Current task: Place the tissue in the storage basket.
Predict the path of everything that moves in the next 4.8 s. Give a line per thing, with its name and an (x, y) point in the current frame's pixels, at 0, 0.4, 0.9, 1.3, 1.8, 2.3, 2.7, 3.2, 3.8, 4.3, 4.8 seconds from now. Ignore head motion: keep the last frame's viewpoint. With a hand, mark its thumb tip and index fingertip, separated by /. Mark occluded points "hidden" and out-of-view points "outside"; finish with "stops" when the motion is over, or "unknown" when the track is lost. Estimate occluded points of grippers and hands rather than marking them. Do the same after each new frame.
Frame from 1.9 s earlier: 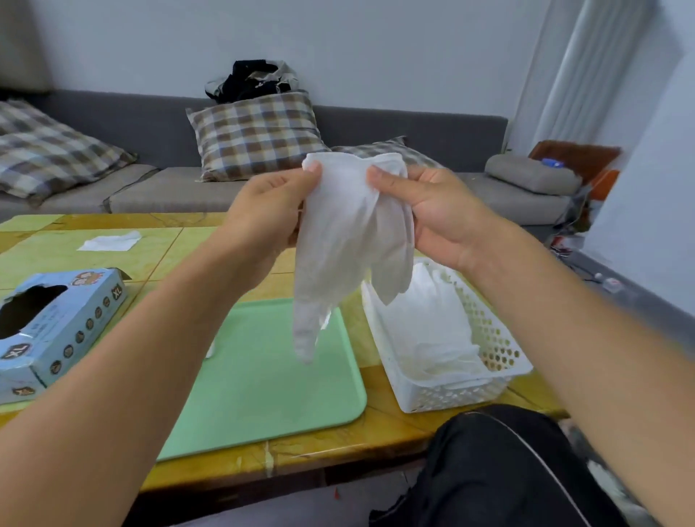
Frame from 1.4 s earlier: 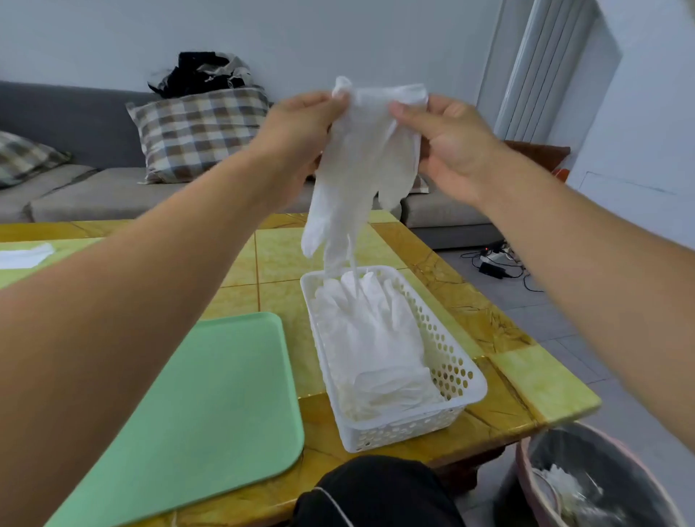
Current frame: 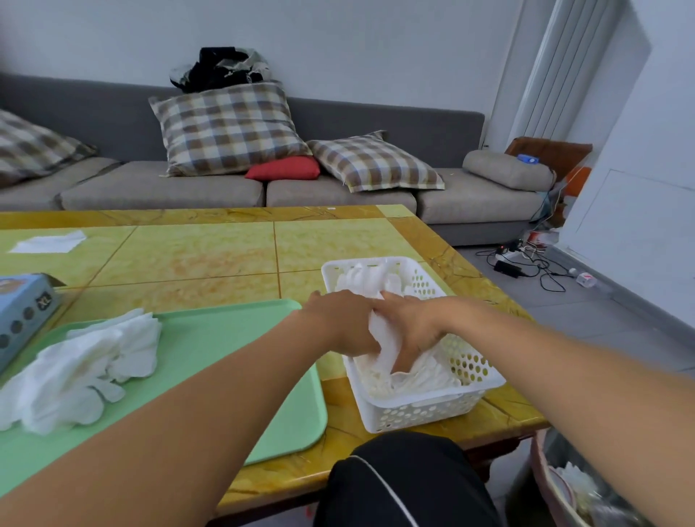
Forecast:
white disposable glove: (382, 326) (376, 286) stops
white disposable glove: hidden hidden (83, 367) (82, 358) (92, 349) (189, 306) (188, 321) (210, 299) (209, 239) (223, 377) (235, 390)
white disposable glove: hidden hidden hidden hidden hidden hidden hidden hidden hidden (88, 332) (73, 325)
left hand: (384, 344)/(376, 314) (142, 318)/(151, 298) (69, 409)/(64, 342) (59, 411)/(67, 338) (48, 349)/(76, 350) (72, 358)/(79, 357) (197, 290)/(202, 276) (183, 268)/(191, 236) (198, 254)/(187, 216) (190, 414)/(219, 393) (180, 341)/(178, 324)
right hand: (394, 379)/(364, 297) (155, 350)/(145, 325) (89, 347)/(91, 366) (115, 354)/(109, 348) (119, 323)/(115, 318) (214, 261)/(218, 268) (177, 278)/(190, 272) (215, 269)/(213, 268) (225, 239)/(218, 228) (229, 409)/(227, 405) (188, 356)/(197, 331)

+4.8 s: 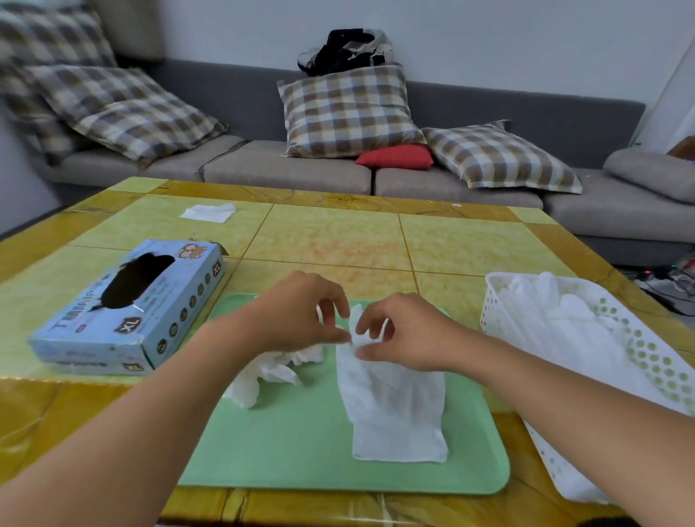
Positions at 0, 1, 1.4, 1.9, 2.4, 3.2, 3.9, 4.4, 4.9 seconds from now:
white disposable glove: (393, 397) (393, 397) (393, 397) (393, 397) (393, 397) (393, 397) (393, 397) (391, 455) (408, 337)
white disposable glove: (267, 307) (250, 289) (270, 282) (371, 303) (406, 299) (393, 327) (395, 372) (388, 373) (419, 327)
left hand: (348, 338)/(346, 320) (272, 301)/(242, 275) (282, 256)/(291, 240) (380, 262)/(386, 278) (405, 262)/(409, 239) (378, 349)/(377, 344) (383, 458)/(372, 442) (385, 441)/(378, 431) (418, 297)/(411, 285)
right hand: (353, 355)/(355, 328) (270, 245)/(261, 251) (296, 219)/(272, 271) (386, 264)/(378, 248) (409, 259)/(385, 268) (405, 358)/(401, 349) (425, 396)/(403, 390) (421, 465)/(416, 434) (441, 302)/(425, 294)

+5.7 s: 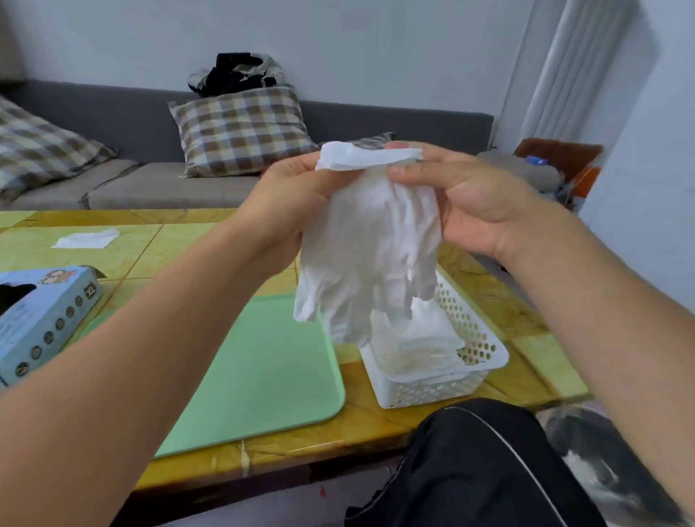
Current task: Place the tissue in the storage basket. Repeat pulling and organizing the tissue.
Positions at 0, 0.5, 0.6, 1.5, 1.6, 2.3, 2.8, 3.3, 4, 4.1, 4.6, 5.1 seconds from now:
white disposable glove: (367, 244) (425, 168) (429, 199) (401, 311) (400, 312) hidden hidden hidden hidden hidden hidden hidden
white disposable glove: (375, 234) (434, 160) (435, 193) (402, 303) (400, 304) (367, 280) stops
white disposable glove: hidden hidden hidden (159, 335) (159, 335) (159, 335) (147, 332) (157, 331) (201, 261) (210, 280) (205, 286) (217, 302)
left hand: (363, 167)/(375, 171) (427, 133)/(430, 128) (421, 196)/(423, 190) (399, 330)/(385, 297) (396, 331)/(382, 301) (137, 331)/(136, 303) (115, 343)/(113, 332) (122, 302)/(136, 317) (168, 310)/(159, 299) (179, 348)/(179, 324) (191, 255)/(213, 274) (221, 275)/(236, 239)
right hand: (393, 174)/(376, 154) (446, 141)/(452, 109) (439, 208)/(439, 175) (410, 349)/(383, 304) (410, 348)/(381, 290) (162, 319)/(162, 294) (188, 325)/(185, 321) (175, 318)/(180, 307) (218, 225)/(216, 227) (222, 254)/(223, 253) (225, 262)/(211, 249) (233, 263)/(231, 269)

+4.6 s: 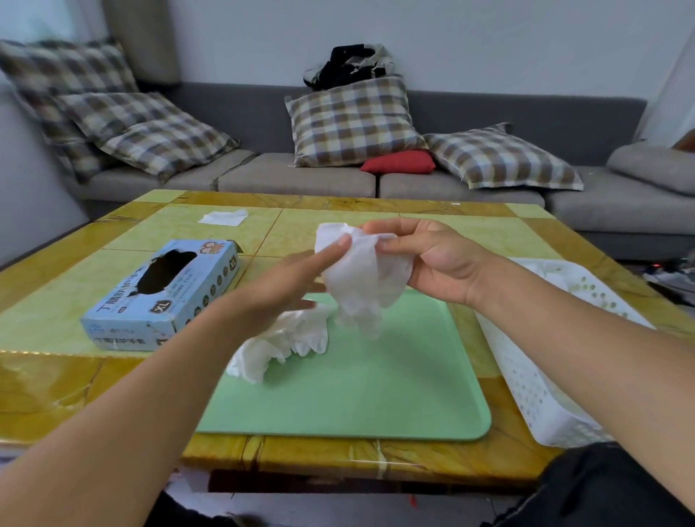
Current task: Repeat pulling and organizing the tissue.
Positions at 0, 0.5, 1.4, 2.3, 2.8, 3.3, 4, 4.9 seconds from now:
white disposable glove: (362, 274) (371, 291) (389, 263) (378, 362) stops
white disposable glove: hidden hidden hidden (283, 332) (283, 317) (293, 307) (337, 258) (394, 320)
left hand: (351, 239)/(355, 261) (368, 263)/(385, 226) (365, 262)/(380, 236) (269, 338)/(271, 307) (256, 274)/(263, 287) (259, 316)/(270, 286) (301, 277)/(309, 266) (387, 247)/(381, 262)
right hand: (375, 250)/(363, 235) (386, 252)/(371, 258) (394, 269)/(402, 270) (287, 307)/(294, 311) (309, 251)/(307, 254) (308, 274)/(309, 281) (340, 229)/(345, 226) (397, 264)/(395, 268)

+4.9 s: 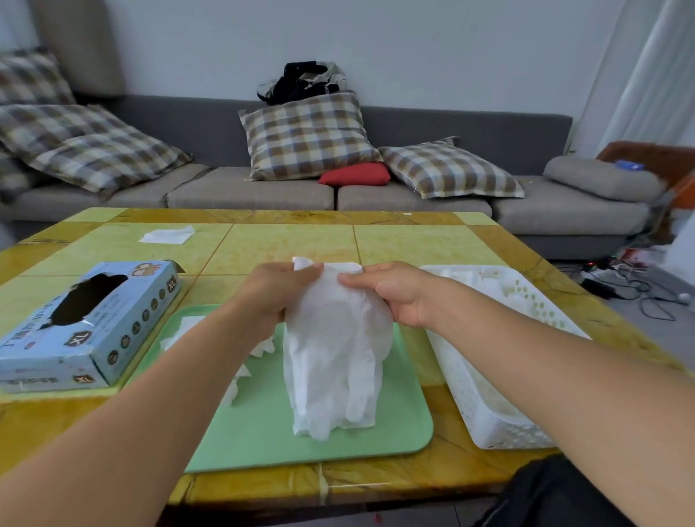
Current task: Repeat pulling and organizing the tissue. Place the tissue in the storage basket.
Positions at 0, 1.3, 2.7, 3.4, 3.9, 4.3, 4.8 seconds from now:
white disposable glove: (364, 413) (336, 422) (302, 340) (529, 193) (490, 310) (503, 328) (495, 341)
white disposable glove: (335, 337) (325, 373) (310, 318) (545, 175) (497, 301) (508, 314) (485, 331)
left hand: (325, 262)/(322, 277) (313, 434)/(313, 412) (301, 226)/(314, 251) (527, 119)/(517, 133) (483, 353)/(484, 347) (504, 319)/(478, 330) (467, 331)/(466, 285)
right hand: (336, 279)/(336, 283) (355, 428)/(344, 397) (319, 271)/(308, 263) (567, 89)/(558, 94) (530, 349)/(529, 343) (507, 323)/(522, 330) (490, 360)/(473, 305)

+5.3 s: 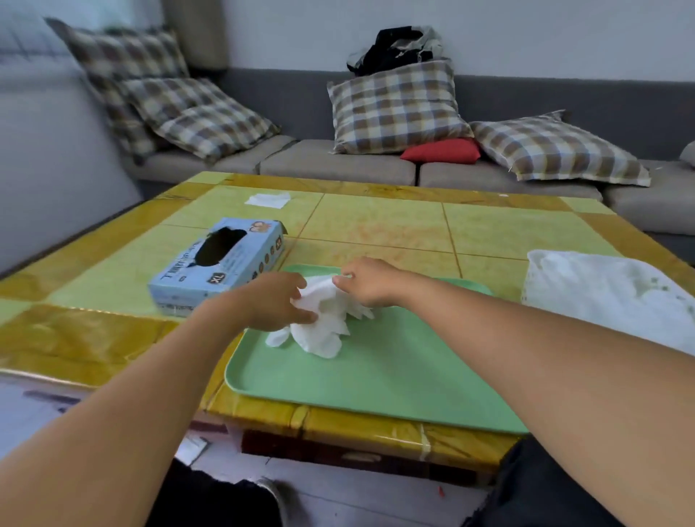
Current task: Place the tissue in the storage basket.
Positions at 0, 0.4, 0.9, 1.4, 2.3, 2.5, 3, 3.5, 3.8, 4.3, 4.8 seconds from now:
white disposable glove: (324, 306) (312, 286) (357, 238) (389, 254) (416, 215) (416, 284) (421, 358) stops
white disposable glove: hidden hidden hidden hidden hidden hidden (317, 310) (317, 310) (317, 310) (305, 232) (397, 270)
left hand: (317, 320)/(306, 289) (317, 320)/(295, 264) (334, 329)/(336, 281) (394, 224)/(394, 255) (408, 199)/(404, 155) (400, 291)/(418, 246) (396, 332)/(398, 312) (394, 295)/(387, 278) (294, 299)/(290, 278) (310, 211)/(317, 218) (375, 236)/(388, 223)
right hand: (334, 279)/(351, 295) (329, 273)/(332, 266) (375, 186)/(369, 193) (399, 211)/(393, 216) (452, 207)/(477, 192) (453, 292)/(444, 259) (422, 317)/(420, 290) (403, 285)/(407, 271) (314, 261)/(320, 258) (316, 200)/(322, 200) (411, 245)/(392, 258)

